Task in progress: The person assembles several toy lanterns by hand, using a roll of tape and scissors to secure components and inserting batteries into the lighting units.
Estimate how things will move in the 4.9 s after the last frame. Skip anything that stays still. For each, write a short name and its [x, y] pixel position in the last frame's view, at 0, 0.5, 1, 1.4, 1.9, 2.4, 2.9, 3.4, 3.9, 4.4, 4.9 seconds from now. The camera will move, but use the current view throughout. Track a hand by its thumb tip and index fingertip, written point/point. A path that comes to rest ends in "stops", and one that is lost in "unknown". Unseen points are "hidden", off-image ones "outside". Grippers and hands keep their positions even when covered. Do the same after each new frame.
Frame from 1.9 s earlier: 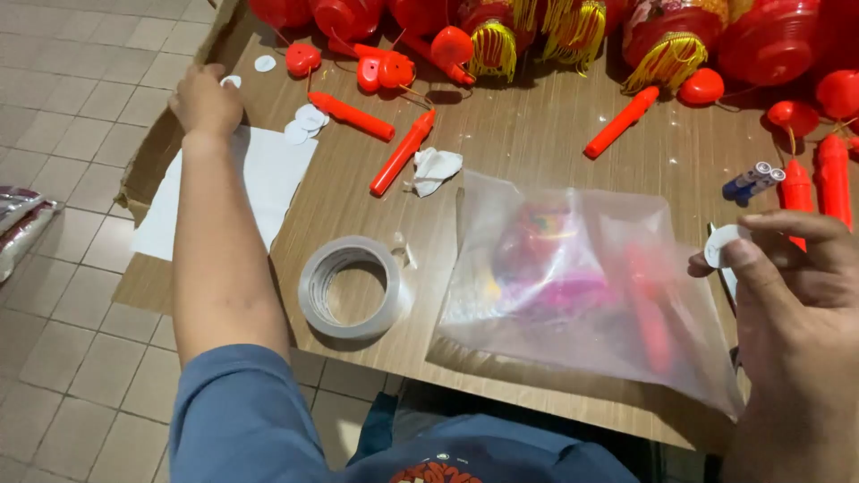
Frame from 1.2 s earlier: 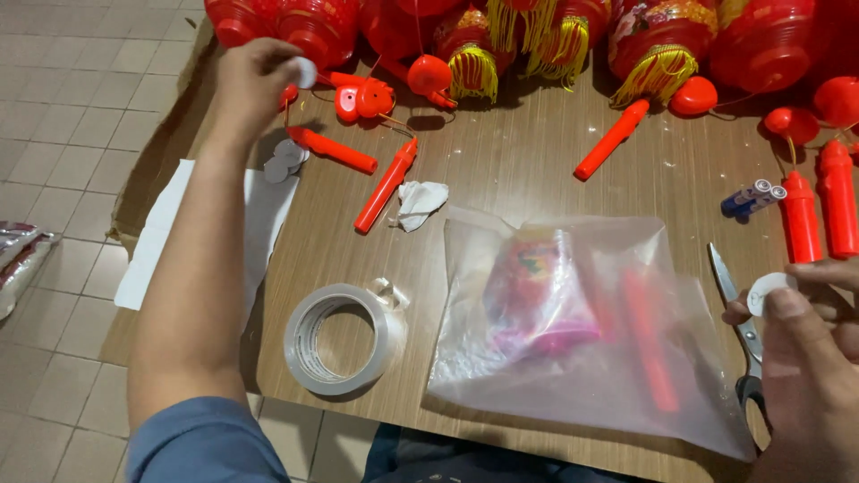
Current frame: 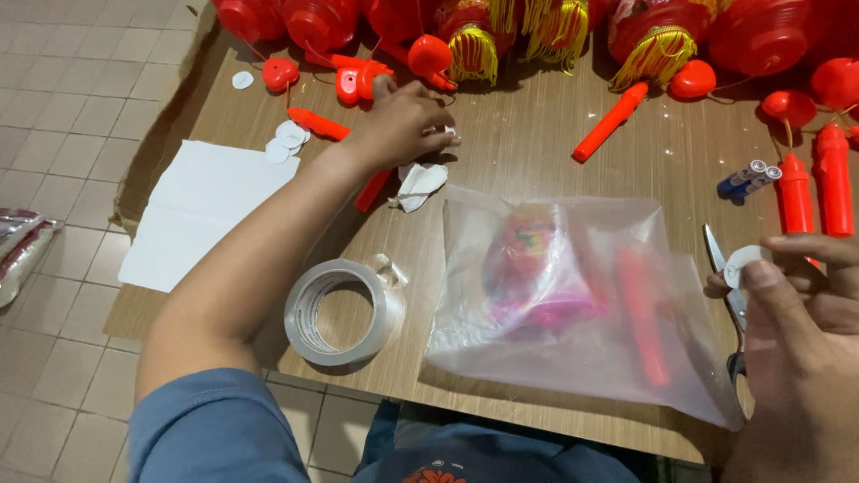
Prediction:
white round paper label: [745, 266] [740, 264] [724, 256] [703, 262] [708, 267] [717, 273] [695, 269] [702, 271] [714, 276] stops
white round paper label: hidden hidden hidden [341, 109] [446, 137] [438, 137] stops
white round paper label: hidden hidden hidden hidden hidden hidden [273, 158] [302, 129] [494, 99] [500, 132] [497, 128]
white round paper label: hidden hidden hidden hidden hidden hidden hidden [291, 124] [485, 91] hidden hidden
left hand: [461, 142]/[448, 136] [278, 102]/[262, 93] [288, 137]/[280, 139] [336, 98]/[335, 100] [473, 130]/[465, 127] [394, 63]/[385, 61] [283, 164]/[256, 155] [295, 120]/[291, 130] [489, 78]/[481, 88] [474, 134]/[475, 145] [455, 118]/[465, 120]
right hand: [759, 265]/[774, 246] [754, 263]/[770, 243] [740, 251]/[753, 232] [719, 257]/[730, 241] [721, 264]/[736, 251] [730, 270]/[749, 257] [711, 264]/[723, 249] [715, 268]/[733, 254] [725, 277]/[743, 263] [726, 284]/[747, 270] [731, 286]/[748, 270]

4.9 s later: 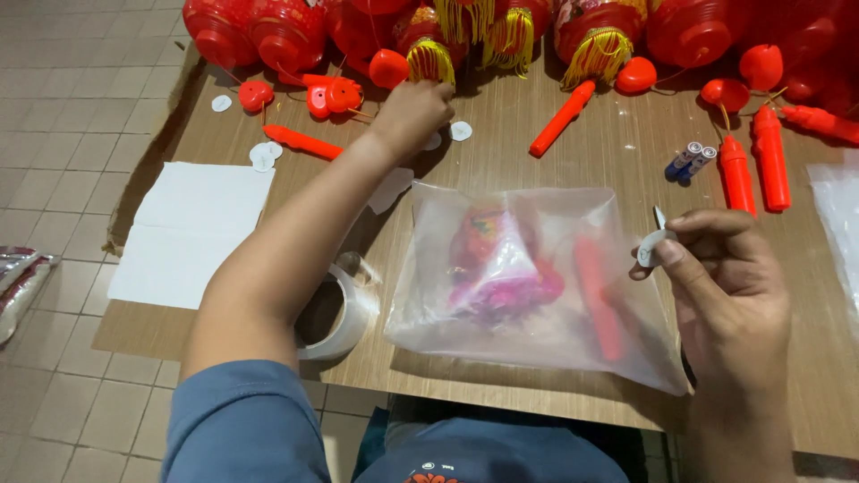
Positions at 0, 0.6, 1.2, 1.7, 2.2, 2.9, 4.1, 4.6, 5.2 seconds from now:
white round paper label: [654, 248] [650, 248] [660, 234] [670, 237] [678, 238] [679, 240] [654, 234] [656, 235] [661, 235]
white round paper label: hidden [259, 154] [256, 153] [346, 106] [445, 143] stops
white round paper label: hidden hidden hidden [326, 90] [371, 109] [417, 128] stops
white round paper label: hidden hidden hidden hidden [267, 147] [267, 147] [270, 128] [427, 156] [455, 111]
white round paper label: hidden hidden hidden hidden hidden hidden [251, 114] [339, 103] [448, 89]
left hand: [423, 124]/[432, 125] [265, 39]/[276, 48] [268, 157]/[245, 150] [355, 96]/[343, 94] [446, 133]/[436, 128] [413, 127]/[403, 131] [261, 110]/[258, 126] [437, 140]/[433, 141] [460, 90]/[453, 98]
right hand: [666, 251]/[678, 234] [662, 245]/[676, 230] [674, 230]/[687, 213] [682, 233]/[697, 214] [689, 236]/[701, 222] [692, 237]/[705, 224] [665, 232]/[677, 219] [665, 233]/[679, 217] [673, 232]/[684, 218]

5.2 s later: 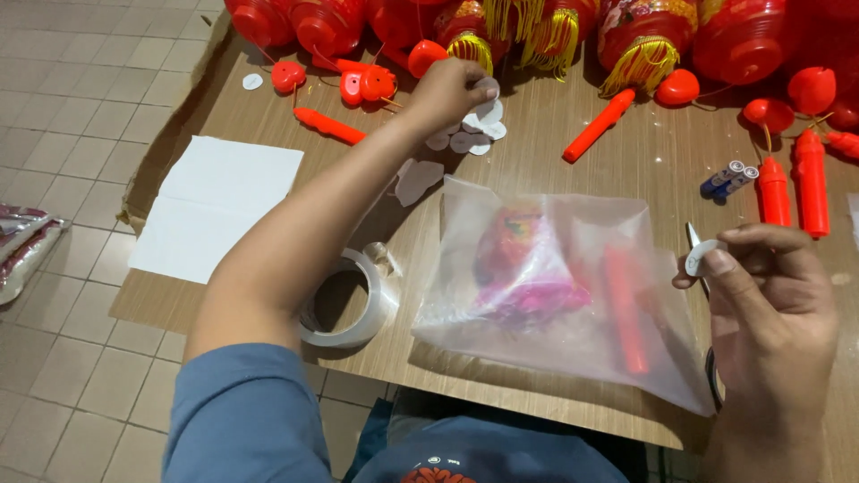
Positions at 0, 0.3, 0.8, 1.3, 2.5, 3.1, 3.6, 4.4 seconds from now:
white round paper label: [702, 258] [709, 257] [713, 258] [711, 260] [696, 246] [688, 258] [677, 271] [659, 265]
white round paper label: [486, 89] [494, 87] [468, 102] [463, 104] [454, 107] stops
white round paper label: [252, 82] [252, 82] [252, 82] [252, 82] [251, 84] [427, 62] hidden hidden
left hand: [496, 91]/[488, 98] [497, 90]/[495, 97] [450, 94]/[468, 90] [457, 93]/[466, 106] [259, 85]/[243, 80] [426, 57]/[432, 43] [465, 97]/[473, 106] [571, 92]/[560, 101]
right hand: [716, 256]/[729, 242] [718, 257]/[737, 245] [721, 261]/[744, 245] [721, 260]/[741, 245] [708, 244]/[722, 229] [701, 257]/[715, 244] [687, 276]/[699, 257] [670, 270]/[684, 256]

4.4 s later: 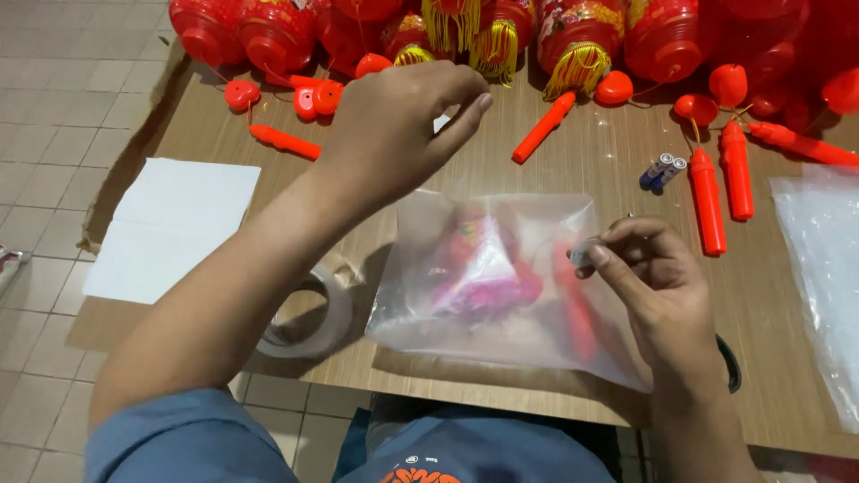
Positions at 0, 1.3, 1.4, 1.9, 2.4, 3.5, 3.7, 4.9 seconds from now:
clear tape roll: [302, 311] [302, 311] [302, 311] [294, 307] [292, 309] [313, 309] [329, 324] [318, 347]
white round paper label: [584, 252] [487, 316] [491, 311] [500, 297] [513, 288] [567, 271] stops
left hand: [483, 97]/[477, 105] [264, 327]/[276, 305] [279, 339]/[287, 311] [308, 352]/[306, 315] [308, 352]/[309, 318] [307, 359]/[304, 346] [306, 378]/[309, 374] [287, 310]/[285, 288]
right hand: [597, 257]/[608, 242] [527, 337]/[519, 321] [526, 329]/[523, 310] [503, 311]/[513, 288] [517, 304]/[530, 277] [358, 462]/[342, 415] [321, 402]/[313, 361] [320, 415]/[312, 390]

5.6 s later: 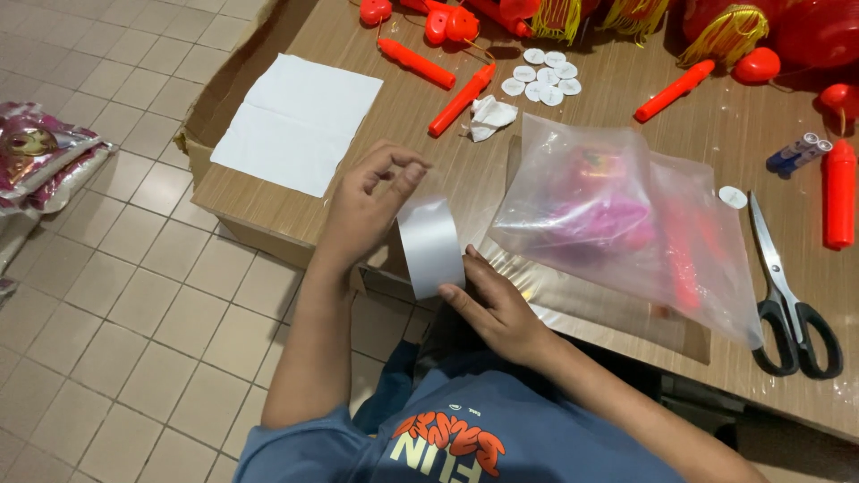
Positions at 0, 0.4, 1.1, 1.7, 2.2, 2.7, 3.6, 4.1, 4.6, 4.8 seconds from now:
clear tape roll: [431, 248] [430, 248] [433, 251] [430, 255] [421, 239] [421, 214] [413, 209] [409, 201] [411, 198] [406, 194]
black-handled scissors: [780, 291] [780, 291] [780, 291] [780, 291] [780, 291] [780, 291] [771, 294] [778, 303] outside [690, 183]
left hand: [424, 169]/[430, 168] [422, 170]/[426, 159] [438, 185]/[430, 176] [428, 195]/[423, 192] [440, 251]/[448, 239] [429, 156]/[428, 149] [384, 115]/[409, 121] [304, 117]/[402, 84] [249, 74]/[399, 71] [241, 73]/[397, 70]
right hand: [440, 288]/[428, 278] [442, 289]/[431, 278] [438, 297]/[429, 274] [438, 304]/[429, 284] [436, 275]/[425, 271] [423, 230]/[407, 215] [778, 324]/[774, 310] [778, 343]/[808, 320] [826, 227]/[795, 230] [709, 238]/[724, 158]

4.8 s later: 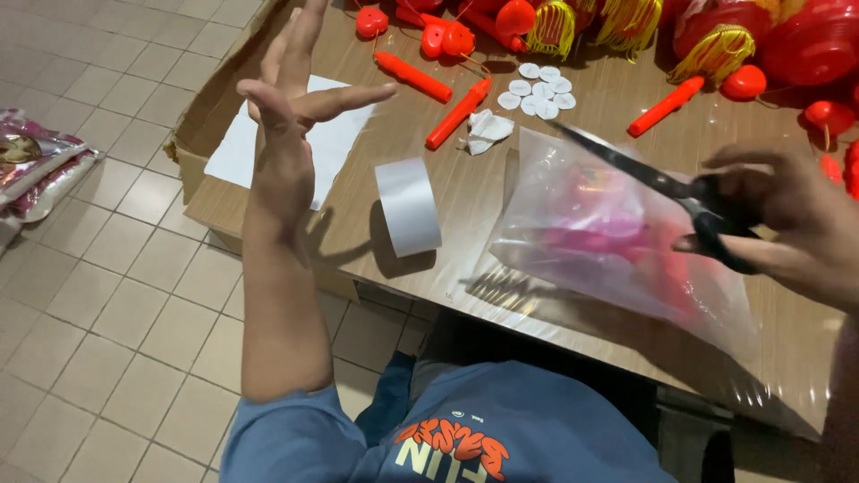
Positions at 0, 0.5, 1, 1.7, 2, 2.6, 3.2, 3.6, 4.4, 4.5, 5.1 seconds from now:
clear tape roll: [407, 207] [401, 209] [398, 214] [398, 216] [398, 216] [400, 210] [384, 205] stops
black-handled scissors: [682, 193] [537, 116] [510, 116] [512, 121] [513, 124] [668, 41] [821, 215] [831, 284] [821, 272] stops
translucent plastic bag with pink lantern: [617, 235] [617, 235] [617, 235] [617, 235] [617, 235] [617, 235] [617, 235] [617, 235] [638, 244] [636, 242] [623, 237]
piece of clear tape: hidden hidden hidden [383, 127] [362, 77] [350, 129] [381, 127] [495, 142] [705, 194] [698, 189] [645, 193]
left hand: [245, 89]/[397, 84] [238, 116]/[406, 100] [240, 119]/[411, 114] [232, 121]/[410, 119] [208, 131]/[377, 77] [418, 237]/[346, 126] [419, 222]/[382, 120] [524, 251]/[501, 139] [664, 286]/[709, 193] [664, 280]/[701, 191] [625, 285]/[648, 194]
right hand: [701, 247]/[713, 169] [569, 181]/[571, 91] [554, 166]/[541, 88] [587, 133]/[569, 103] [592, 134]/[563, 110] [689, 121]/[713, 71] [811, 237]/[840, 217] [825, 319]/[841, 306] [811, 278]/[826, 261] [780, 256]/[772, 235] [723, 234]/[725, 214]

